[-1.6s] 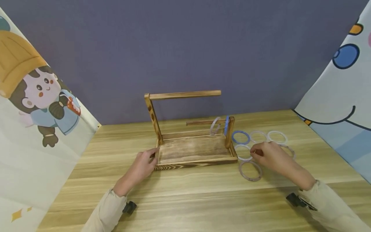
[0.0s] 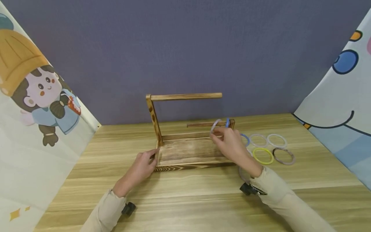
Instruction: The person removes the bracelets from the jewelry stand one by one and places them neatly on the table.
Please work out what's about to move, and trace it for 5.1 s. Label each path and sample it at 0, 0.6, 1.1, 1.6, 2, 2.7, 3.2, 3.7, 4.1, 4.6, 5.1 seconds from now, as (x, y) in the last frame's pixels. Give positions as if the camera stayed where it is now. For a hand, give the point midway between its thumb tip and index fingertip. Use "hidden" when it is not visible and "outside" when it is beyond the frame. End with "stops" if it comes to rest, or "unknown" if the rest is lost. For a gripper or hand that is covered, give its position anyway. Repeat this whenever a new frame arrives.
pale pink translucent bracelet: (216, 128) (214, 129) (210, 129) (206, 129) (202, 129) (194, 130) (189, 131) (186, 132) (183, 139) (194, 146) (211, 149)
right hand: (212, 133) (210, 135) (208, 135) (209, 133) (208, 134) (200, 133) (196, 134) (193, 134) (190, 140) (202, 145) (221, 149)

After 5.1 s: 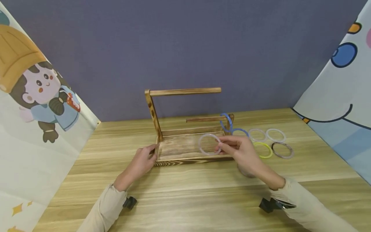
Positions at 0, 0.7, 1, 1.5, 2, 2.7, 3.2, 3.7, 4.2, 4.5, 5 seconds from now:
pale pink translucent bracelet: (210, 144) (231, 149) (239, 151) (257, 153) (269, 156) (270, 164) (271, 167) stops
right hand: (220, 143) (242, 146) (251, 147) (266, 151) (280, 154) (281, 159) (279, 161) (279, 164) (278, 165) (278, 164) (278, 154)

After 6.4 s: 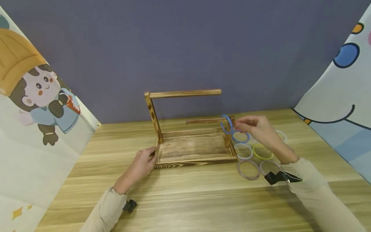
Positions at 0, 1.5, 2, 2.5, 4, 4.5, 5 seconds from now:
blue bracelet: (227, 124) (223, 124) (222, 124) (218, 125) (198, 127) (191, 127) (187, 132)
right hand: (238, 124) (229, 128) (224, 130) (221, 130) (202, 130) (195, 131) (194, 135)

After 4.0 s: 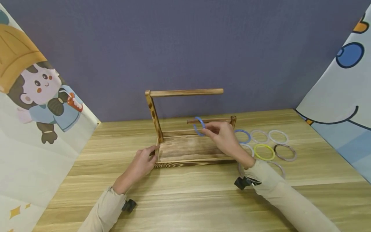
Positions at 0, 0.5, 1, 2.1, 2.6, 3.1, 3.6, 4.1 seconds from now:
blue bracelet: (199, 126) (192, 127) (188, 132) (216, 148) (228, 152) (243, 152) (265, 153) (282, 155)
right hand: (204, 130) (196, 131) (195, 135) (226, 149) (241, 151) (255, 151) (277, 153) (295, 154)

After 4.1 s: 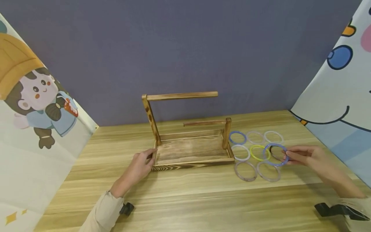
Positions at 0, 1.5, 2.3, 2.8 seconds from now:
blue bracelet: (276, 155) (291, 170) stops
right hand: (288, 154) (304, 168) stops

